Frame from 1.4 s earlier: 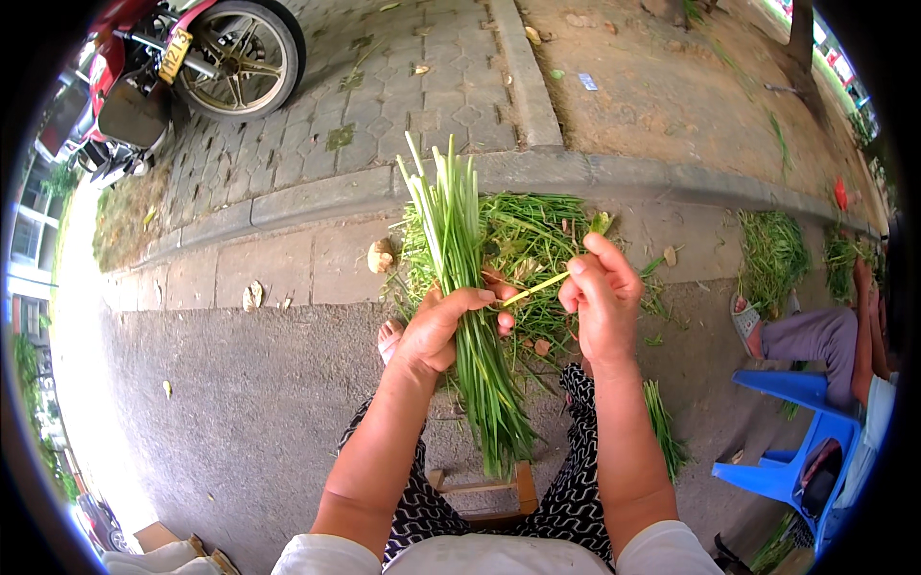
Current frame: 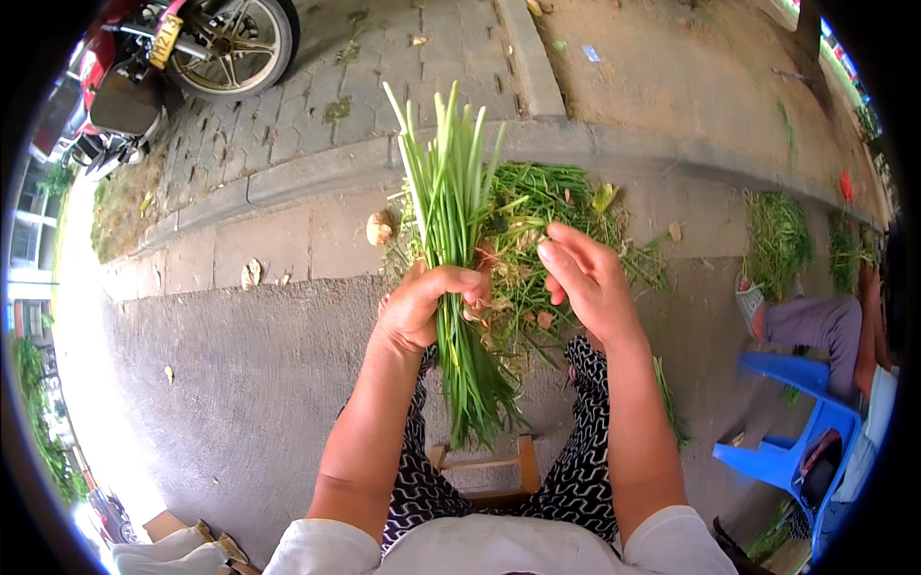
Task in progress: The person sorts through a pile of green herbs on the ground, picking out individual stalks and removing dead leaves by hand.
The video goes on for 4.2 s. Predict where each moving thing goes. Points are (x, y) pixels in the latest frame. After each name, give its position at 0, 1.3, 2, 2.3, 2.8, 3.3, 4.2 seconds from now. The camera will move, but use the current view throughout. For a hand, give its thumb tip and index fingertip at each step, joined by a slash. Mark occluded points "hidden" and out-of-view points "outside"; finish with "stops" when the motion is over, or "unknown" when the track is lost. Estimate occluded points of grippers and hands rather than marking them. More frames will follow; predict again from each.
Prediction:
bunch of green chives: (455, 273) (496, 283) (431, 385) (409, 386) (292, 346) (479, 402) (472, 392)
long yellow-green chive leaf: hidden (573, 304) (628, 375) hidden hidden hidden hidden
single green chive stalk: hidden hidden hidden hidden (496, 416) (539, 366) (546, 362)
left hand: (472, 283)/(489, 261) (526, 289)/(526, 263) (450, 365)/(444, 352) (416, 367)/(412, 346) (292, 315)/(290, 288) (495, 394)/(495, 372) (493, 385)/(492, 373)
right hand: (546, 248)/(541, 231) (621, 297)/(611, 279) (719, 393)/(722, 367) (531, 411)/(536, 410) (523, 421)/(526, 409) (513, 388)/(507, 369) (547, 360)/(541, 379)

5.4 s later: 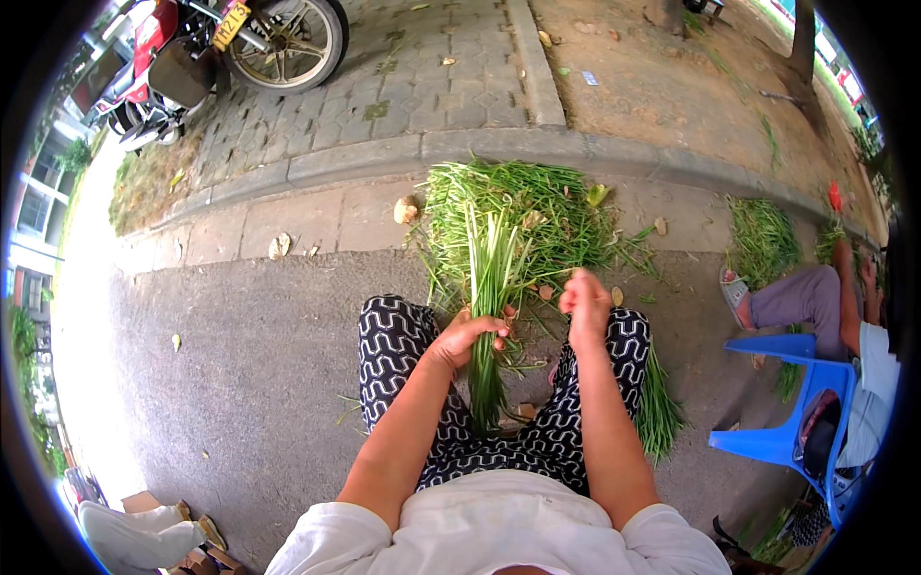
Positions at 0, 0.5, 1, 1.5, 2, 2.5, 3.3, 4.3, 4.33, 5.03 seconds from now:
left hand: (503, 324)/(510, 312) (499, 316)/(502, 305) (502, 318)/(505, 306) (492, 309)/(493, 297) (504, 318)/(506, 304) (502, 318)/(505, 303) (489, 305)/(490, 294) (493, 308)/(494, 297) stops
right hand: (579, 273)/(572, 286) (519, 304)/(514, 300) (530, 303)/(525, 316) (536, 309)/(536, 310) (514, 305)/(507, 321) (535, 294)/(532, 311) (521, 302)/(518, 315) (569, 279)/(566, 285) (569, 279)/(565, 284) (506, 312)/(500, 307)

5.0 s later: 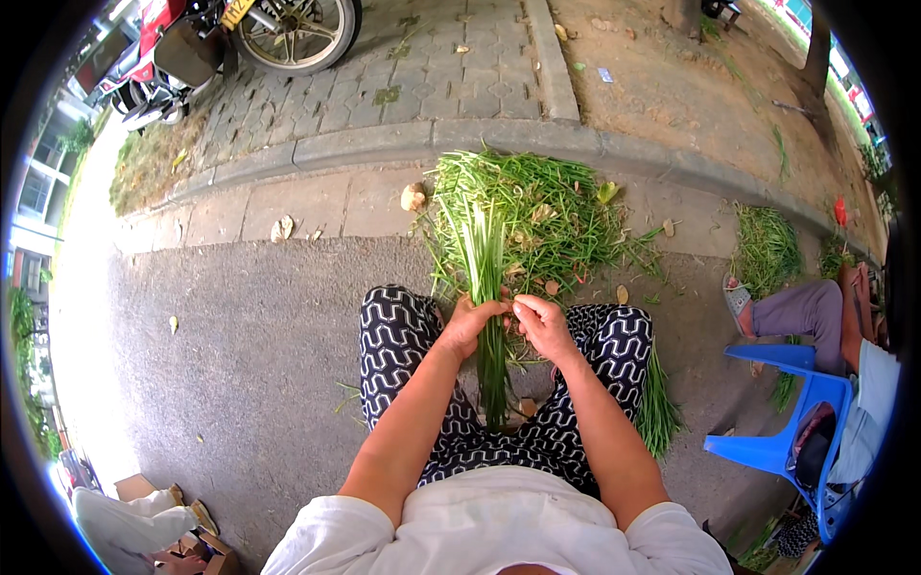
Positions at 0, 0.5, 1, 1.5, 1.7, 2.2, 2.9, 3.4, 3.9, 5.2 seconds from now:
left hand: (504, 305)/(506, 292) (506, 306)/(507, 293) (504, 306)/(505, 294) (490, 297)/(486, 289) (497, 302)/(499, 292) (509, 325)/(517, 316) (504, 314)/(510, 305) (506, 318)/(512, 310) (512, 323)/(518, 314) (502, 303)/(506, 292)
right hand: (515, 306)/(509, 301) (536, 294)/(532, 287) (590, 275)/(586, 265) (624, 275)/(620, 271) (548, 318)/(539, 312) (531, 301)/(520, 286) (561, 286)/(560, 275) (530, 300)/(525, 291) (530, 298)/(526, 308) (514, 311)/(504, 315)

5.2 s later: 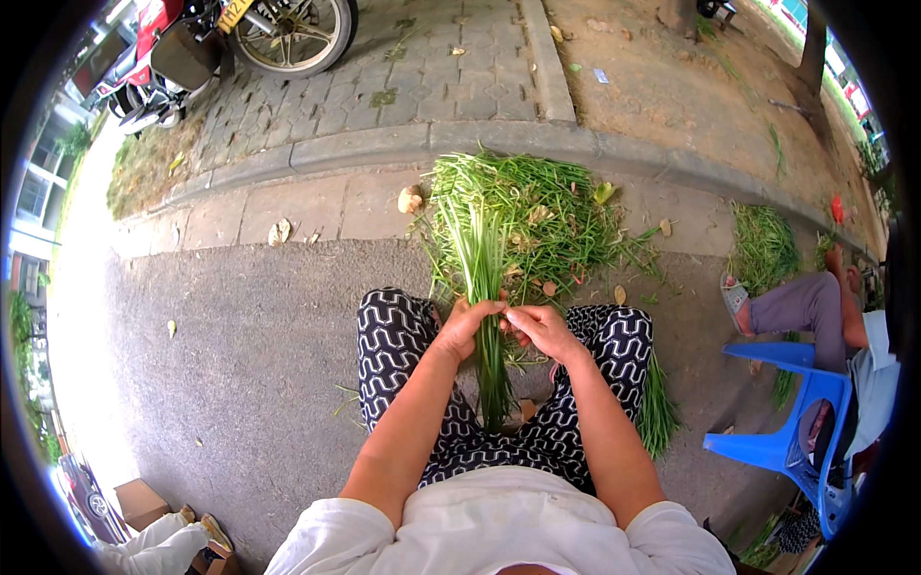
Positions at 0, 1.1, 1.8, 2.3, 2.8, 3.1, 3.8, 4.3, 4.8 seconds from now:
bunch of green chives: (486, 308) (485, 308) (481, 306) (526, 309) (534, 308) (523, 314) (506, 310) (518, 309) (506, 309)
left hand: (501, 304)/(505, 294) (500, 300)/(501, 289) (496, 297)/(493, 288) (519, 328)/(505, 306) (531, 327)/(524, 302) (534, 340)/(531, 326) (527, 319)/(525, 315) stops
right hand: (513, 312)/(504, 316) (509, 319)/(506, 318) (568, 285)/(568, 277) (499, 325)/(507, 297) (532, 291)/(530, 289) (515, 307)/(515, 297) (535, 301)/(538, 287) (520, 313)/(525, 300) (546, 290)/(555, 284)

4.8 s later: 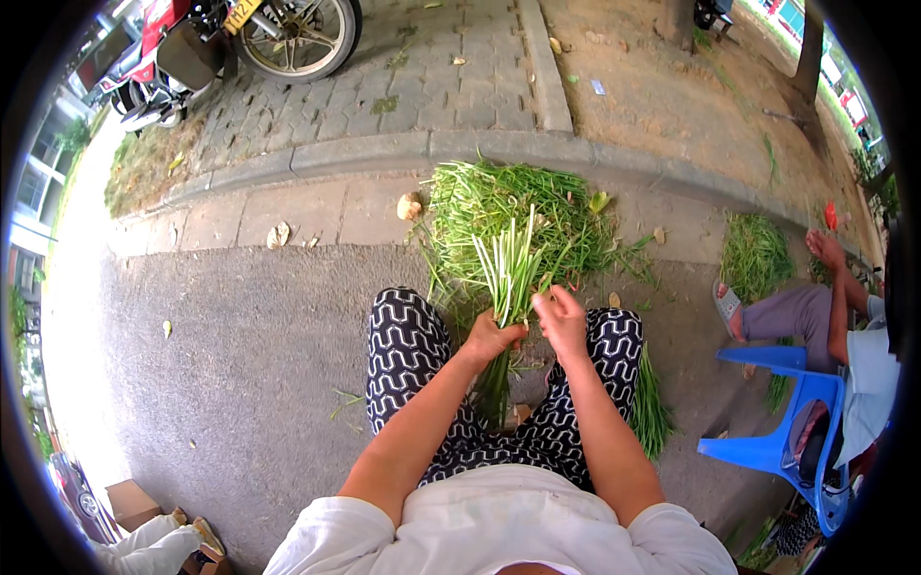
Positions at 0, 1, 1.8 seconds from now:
bunch of green chives: (505, 313) (543, 312) (516, 310)
right hand: (545, 295)/(554, 289) (567, 282)/(562, 284) (543, 314)/(550, 301)

